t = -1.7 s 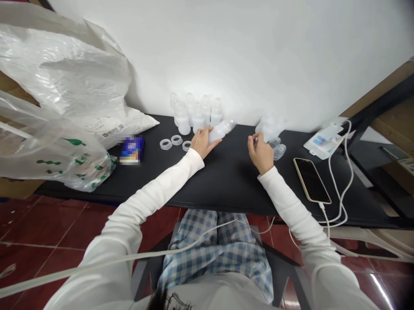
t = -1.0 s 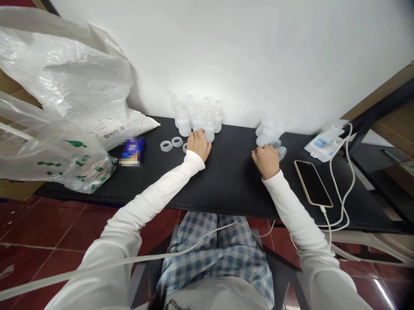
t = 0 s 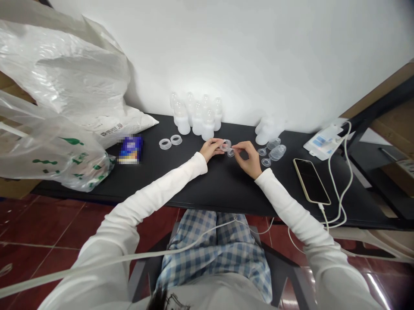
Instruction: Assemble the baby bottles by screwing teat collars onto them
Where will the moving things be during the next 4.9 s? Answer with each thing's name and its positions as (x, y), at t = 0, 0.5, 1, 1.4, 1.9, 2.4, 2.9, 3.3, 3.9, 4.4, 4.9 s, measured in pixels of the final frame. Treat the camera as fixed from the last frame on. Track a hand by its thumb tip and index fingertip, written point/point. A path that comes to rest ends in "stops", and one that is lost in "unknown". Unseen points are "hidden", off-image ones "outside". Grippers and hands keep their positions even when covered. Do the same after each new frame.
translucent screw collar ring: (226, 145) (232, 148) (229, 151) (229, 152) (228, 150) (228, 151) (226, 147) (228, 151) (267, 135) (264, 133) (235, 147)
clear silicone teat: (231, 152) (233, 150) (230, 151) (229, 151) (228, 149) (228, 149) (228, 142) (233, 145) hidden hidden (240, 147)
frosted baby bottle body: (263, 134) (263, 134) (263, 134) (263, 134) (263, 134) (263, 134) (263, 134) (263, 134) (263, 134) (251, 138) (225, 148)
left hand: (225, 139)/(221, 142) (232, 147)/(226, 147) (229, 151)/(226, 147) (229, 151)/(226, 149) (228, 152)/(223, 147) (227, 153)/(223, 149) (227, 148)/(221, 145) (229, 150)/(225, 146) (258, 142)/(254, 131) (253, 146)/(248, 133) (229, 158)/(228, 136)
right hand: (234, 151)/(233, 148) (235, 147)/(236, 146) (230, 148)/(228, 150) (229, 149)/(229, 149) (229, 149)/(228, 146) (226, 150)/(228, 148) (229, 150)/(233, 141) (239, 142)/(237, 139) (271, 129)/(271, 131) (268, 130)/(266, 127) (237, 151)/(238, 146)

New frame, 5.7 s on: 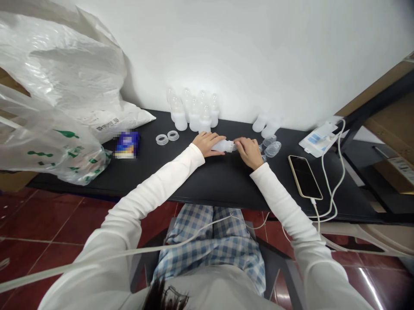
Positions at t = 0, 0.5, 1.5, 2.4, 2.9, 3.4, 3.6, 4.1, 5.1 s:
translucent screw collar ring: (231, 146) (232, 147) (230, 146) (230, 138) (236, 149) (233, 146) (233, 146) (182, 120) (189, 122)
translucent screw collar ring: (173, 135) (173, 135) (173, 135) (173, 135) (173, 135) (173, 135) (173, 135) (186, 141) (211, 153)
clear silicone teat: hidden hidden hidden (237, 138) hidden hidden hidden (182, 110) (188, 113)
clear silicone teat: (264, 158) (264, 158) (264, 158) (264, 158) (264, 158) (264, 158) (264, 158) (256, 155) (243, 149)
frosted baby bottle body: (221, 146) (221, 146) (221, 143) (219, 140) (223, 149) (222, 146) (221, 147) (184, 132) (189, 132)
clear dome bottle cap: (274, 148) (274, 148) (274, 148) (265, 137) (241, 150) (238, 144) (237, 146) (182, 108) (188, 111)
left hand: (226, 154)/(224, 139) (226, 154)/(225, 140) (222, 145)/(228, 137) (223, 147)/(219, 132) (230, 157)/(229, 145) (230, 155)/(227, 139) (230, 155)/(227, 138) (188, 126)/(178, 119) (215, 154)/(213, 150)
right hand: (233, 143)/(232, 146) (231, 145)/(232, 150) (231, 143)/(233, 150) (273, 131)/(266, 130) (238, 146)/(234, 141) (241, 138)/(234, 142) (240, 137)/(236, 143) (253, 156)/(255, 161) (245, 153)/(239, 148)

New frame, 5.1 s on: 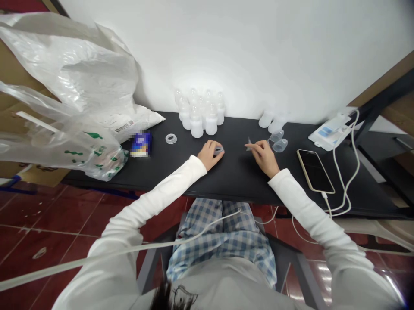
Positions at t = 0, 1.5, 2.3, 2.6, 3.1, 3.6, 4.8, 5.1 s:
translucent screw collar ring: (218, 150) (234, 139) (235, 141) (236, 138) (235, 138) (236, 138) (264, 126) (252, 129)
clear silicone teat: (249, 145) (235, 138) (236, 140) (237, 137) (236, 137) (239, 134) (254, 130) (258, 129)
frosted baby bottle body: (267, 119) (267, 119) (267, 119) (267, 119) (267, 119) (267, 119) (248, 132) (229, 135)
left hand: (222, 151)/(220, 147) (240, 134)/(234, 135) (239, 137)/(234, 138) (239, 138)/(236, 136) (236, 141)/(234, 137) (238, 139)/(233, 136) (247, 140)/(244, 129) (229, 142)/(218, 130)
right hand: (252, 149)/(246, 144) (235, 135)/(238, 136) (235, 138)/(238, 138) (236, 136)/(238, 136) (235, 138)/(239, 136) (239, 137)/(241, 131) (269, 121)/(267, 125) (256, 128)/(255, 127)

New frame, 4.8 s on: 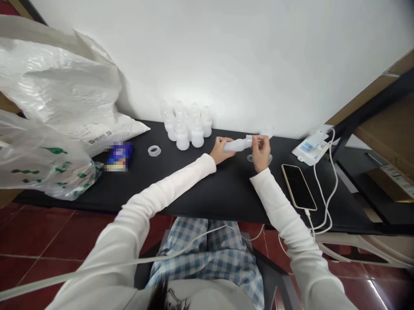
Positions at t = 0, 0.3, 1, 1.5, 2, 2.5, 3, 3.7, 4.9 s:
translucent screw collar ring: (249, 141) (238, 144) (225, 153) (223, 153) (223, 152) (224, 153) (224, 153) (225, 151) (233, 154)
clear silicone teat: (240, 145) (244, 144) (230, 154) (229, 154) (228, 154) (229, 154) (230, 154) (231, 152) hidden
frosted baby bottle body: (235, 146) (214, 149) (212, 153) (210, 152) (210, 151) (211, 153) (211, 151) (211, 150) (217, 153)
left hand: (235, 153)/(232, 141) (215, 155)/(206, 142) (210, 141)/(206, 147) (205, 139)/(208, 152) (204, 136)/(208, 147) (205, 138)/(207, 149) (208, 140)/(206, 147) (209, 139)/(207, 145) (217, 161)/(213, 147)
right hand: (254, 137)/(253, 139) (242, 142)/(242, 141) (228, 157)/(231, 156) (229, 158)/(223, 161) (227, 157)/(223, 149) (228, 157)/(223, 156) (228, 156)/(227, 150) (228, 157)/(229, 150) (231, 153)/(235, 152)

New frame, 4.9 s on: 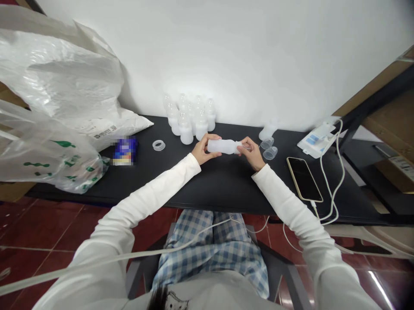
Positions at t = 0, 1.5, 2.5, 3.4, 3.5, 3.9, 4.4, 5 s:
translucent screw collar ring: (238, 147) (234, 147) (219, 147) (171, 128) stops
translucent screw collar ring: (158, 145) (158, 145) (158, 145) (162, 144) (163, 144) (210, 162) (234, 142) (237, 146)
clear silicone teat: hidden (240, 148) (226, 145) (169, 119) stops
clear silicone teat: hidden hidden hidden hidden hidden (249, 146) (240, 147) (238, 146)
frosted baby bottle body: (222, 146) (218, 148) (204, 150) (173, 137) stops
clear dome bottle cap: (267, 143) (242, 148) (227, 145) (168, 117) stops
left hand: (222, 155)/(217, 141) (218, 139)/(213, 145) (205, 156)/(202, 143) (177, 142)/(161, 130) (172, 147)/(160, 134) (213, 164)/(211, 157) (231, 138)/(232, 141) (238, 146)/(234, 144)
right hand: (236, 146)/(239, 146) (243, 148)/(243, 141) (245, 141)/(239, 143) (251, 148)/(253, 148) (254, 148)/(252, 147) (251, 144)/(246, 143) (243, 143)/(240, 139) (236, 144)/(236, 142)

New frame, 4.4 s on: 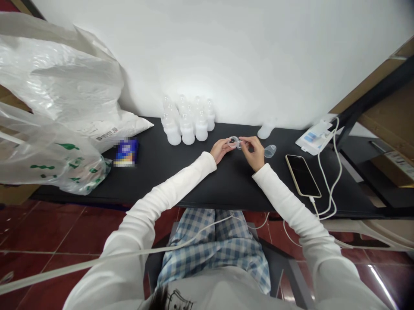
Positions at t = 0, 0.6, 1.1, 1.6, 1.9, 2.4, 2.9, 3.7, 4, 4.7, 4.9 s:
translucent screw collar ring: (234, 141) (236, 145) (233, 148) (235, 146) (249, 138) (267, 134) (234, 145) (227, 152) (228, 150) (234, 151) (238, 155)
clear silicone teat: (239, 146) (237, 145) (233, 146) (236, 141) (254, 137) (247, 141) (240, 144) (236, 149) (234, 150) (240, 152) (240, 151)
frosted baby bottle body: (267, 129) (267, 129) (267, 129) (267, 129) (267, 129) (264, 129) (217, 145) (211, 152) (212, 151) (219, 153) (223, 155)
left hand: (230, 138)/(231, 140) (238, 145)/(233, 143) (234, 147)/(228, 147) (235, 148)/(229, 143) (240, 145)/(241, 136) (266, 136)/(262, 127) (217, 153)/(216, 136) (211, 135)/(208, 148) (214, 139)/(211, 148) (222, 154)/(219, 148) (224, 161)/(225, 149)
right hand: (242, 142)/(239, 139) (235, 143)/(235, 141) (232, 145)/(234, 145) (242, 139)/(236, 138) (253, 133)/(254, 135) (276, 128)/(275, 134) (237, 146)/(239, 140) (233, 156)/(230, 162) (233, 152)/(231, 150) (232, 153)/(232, 147) (239, 147)/(237, 153)

